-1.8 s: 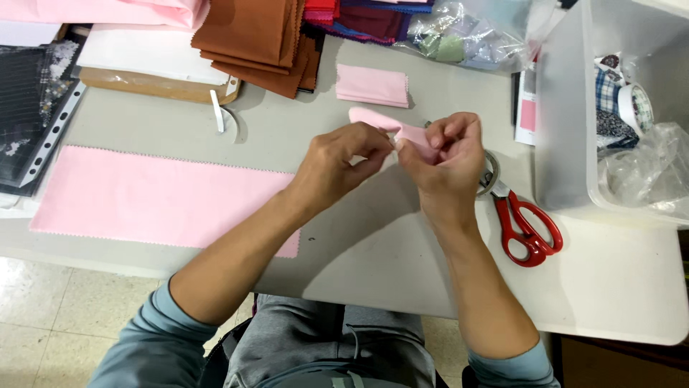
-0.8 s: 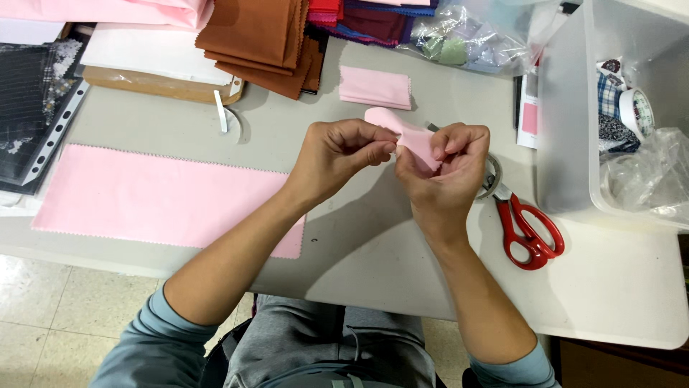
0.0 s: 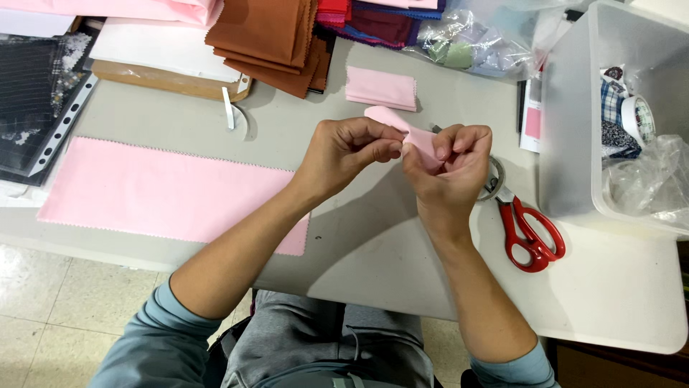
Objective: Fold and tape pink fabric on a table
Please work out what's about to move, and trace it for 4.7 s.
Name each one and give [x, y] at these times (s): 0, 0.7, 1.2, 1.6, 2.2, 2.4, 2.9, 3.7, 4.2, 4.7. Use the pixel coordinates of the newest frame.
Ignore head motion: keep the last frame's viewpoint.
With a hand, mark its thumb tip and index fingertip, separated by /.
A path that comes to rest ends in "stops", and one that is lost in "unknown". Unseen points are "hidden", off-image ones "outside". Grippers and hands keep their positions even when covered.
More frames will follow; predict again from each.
small pink fabric swatch: [411, 135] [414, 138] [409, 136] [407, 133] [411, 134] [410, 133] [406, 134] [365, 140] [367, 177] [372, 178]
white tape backing strip: hidden hidden hidden hidden hidden hidden hidden [225, 139] [218, 136] [210, 131]
left hand: [403, 146]/[403, 137] [397, 153]/[397, 147] [394, 149]/[394, 145] [392, 148]/[396, 144] [401, 145]/[401, 138] [397, 145]/[398, 139] [394, 143]/[394, 140] [207, 137]/[210, 120] [224, 136]/[218, 113] [327, 206]/[348, 199]
right hand: [402, 144]/[455, 145] [401, 152]/[442, 154] [398, 149]/[439, 152] [397, 146]/[447, 145] [402, 141]/[451, 147] [400, 143]/[449, 147] [399, 142]/[447, 142] [380, 163]/[406, 141] [379, 209]/[380, 186] [399, 215]/[383, 198]

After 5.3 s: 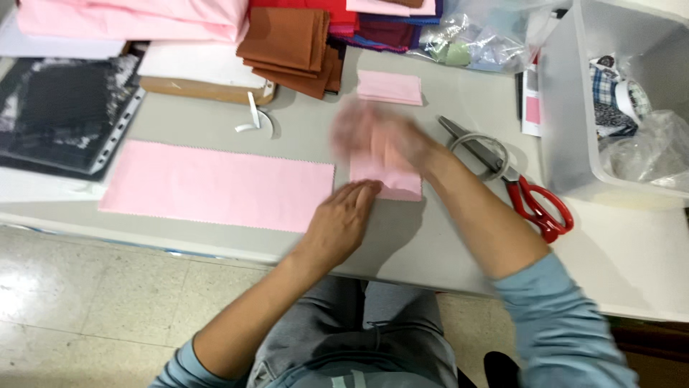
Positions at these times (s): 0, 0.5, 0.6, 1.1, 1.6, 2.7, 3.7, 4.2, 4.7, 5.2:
left hand: [369, 198]/[375, 187] [363, 198]/[372, 189] [362, 199]/[369, 191] [355, 205]/[369, 194] [351, 205]/[364, 196] [350, 210]/[368, 192] [357, 209]/[359, 199] [357, 212]/[359, 202] [356, 209]/[357, 198] [359, 202]/[358, 199]
right hand: [364, 100]/[340, 110] [395, 116]/[391, 126] [361, 173]/[343, 166] [379, 186]/[358, 167] [396, 141]/[394, 119] [393, 200]/[414, 166] [406, 207]/[404, 204] [398, 217]/[405, 181] [414, 193]/[431, 165] [409, 202]/[408, 200]

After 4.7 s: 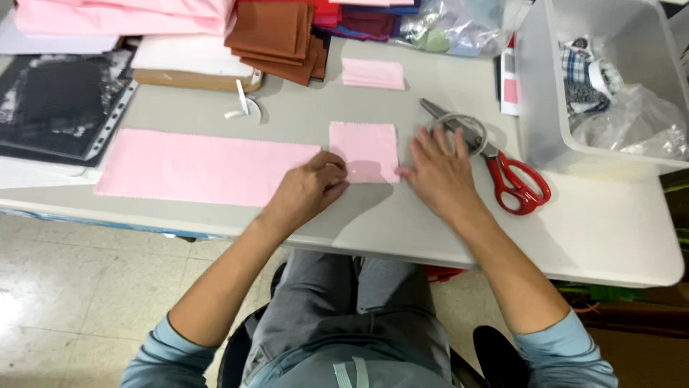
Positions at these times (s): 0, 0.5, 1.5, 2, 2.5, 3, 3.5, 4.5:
small pink fabric swatch: [364, 152] [363, 152] [396, 142] [386, 109] [447, 119] [365, 149] [355, 139] [351, 139]
left hand: [341, 185]/[342, 175] [343, 179]/[343, 177] [345, 161]/[345, 159] [324, 110]/[342, 91] [328, 119]/[348, 103] [345, 96]/[361, 96] [347, 136]/[354, 126] [337, 138]/[356, 132]
right hand: [395, 168]/[412, 142] [391, 177]/[390, 175] [398, 134]/[407, 133] [431, 125]/[437, 106] [423, 142]/[427, 127] [381, 162]/[379, 153] [408, 121]/[435, 95] [394, 113]/[436, 72]

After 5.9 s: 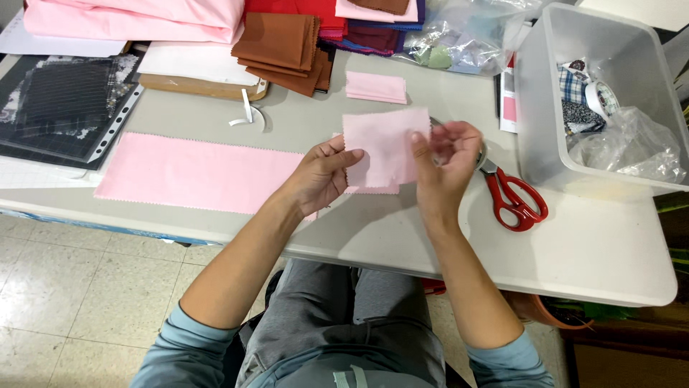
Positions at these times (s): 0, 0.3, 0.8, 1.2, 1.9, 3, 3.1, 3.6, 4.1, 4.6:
small pink fabric swatch: [385, 148] [372, 149] [365, 142] [366, 159] [365, 164] [367, 155] stops
left hand: [359, 153]/[367, 135] [365, 156]/[376, 133] [356, 148]/[367, 120] [342, 164]/[344, 128] [352, 201]/[348, 171] [367, 183]/[377, 163] [366, 185]/[378, 163] [366, 190]/[375, 164] [367, 188]/[371, 164] [363, 186]/[355, 159]
right hand: [412, 132]/[449, 124] [365, 163]/[437, 99] [400, 136]/[419, 116] [382, 172]/[383, 141] [401, 183]/[381, 171] [390, 148]/[388, 154] [388, 148]/[387, 155] [386, 151]/[388, 153] [387, 153]/[402, 137] [389, 178]/[390, 162]

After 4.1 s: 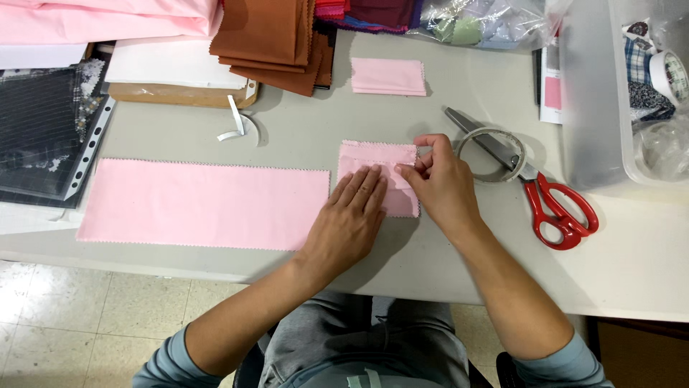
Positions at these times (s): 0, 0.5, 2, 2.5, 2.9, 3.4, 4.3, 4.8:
small pink fabric swatch: [377, 167] [378, 167] [396, 128] [397, 117] [393, 114] [391, 113] [388, 120] [383, 127]
left hand: [381, 211]/[384, 181] [377, 210]/[365, 175] [368, 124]/[346, 112] [359, 132]/[356, 90] [357, 136]/[353, 91] [354, 138]/[348, 91] [349, 144]/[349, 97] [329, 136]/[344, 103]
right hand: [403, 166]/[421, 144] [407, 196]/[407, 175] [425, 127]/[452, 107] [421, 143]/[442, 89] [421, 142]/[435, 98] [420, 143]/[438, 96] [417, 153]/[428, 100] [424, 147]/[426, 99]

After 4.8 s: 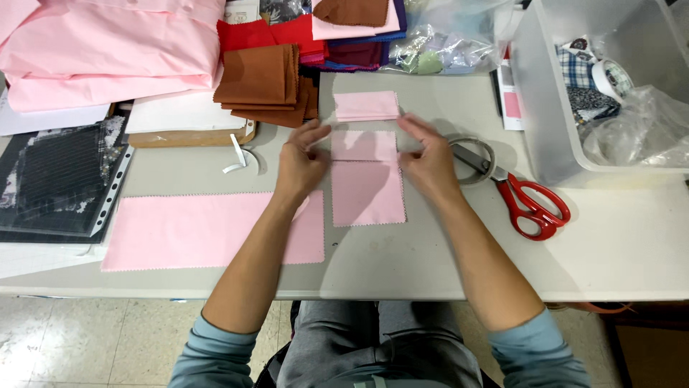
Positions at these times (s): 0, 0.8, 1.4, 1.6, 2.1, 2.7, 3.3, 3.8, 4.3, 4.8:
small pink fabric swatch: [364, 145] [364, 143] [362, 142] [358, 139] [360, 98] [366, 99] stops
left hand: [318, 158]/[329, 129] [321, 162]/[325, 161] [336, 179]/[321, 165] [336, 180]/[324, 170] [333, 177]/[323, 168] [326, 179]/[331, 178] [336, 245]/[338, 230] [389, 239]/[386, 209] [374, 231]/[361, 202] [352, 224]/[359, 205]
right hand: [401, 159]/[397, 118] [414, 171]/[393, 165] [372, 162]/[359, 138] [368, 148]/[355, 138] [381, 117]/[374, 89] [400, 219]/[395, 209] [406, 227]/[402, 219] [386, 222]/[376, 198] [390, 228]/[383, 204] [454, 183]/[455, 178]

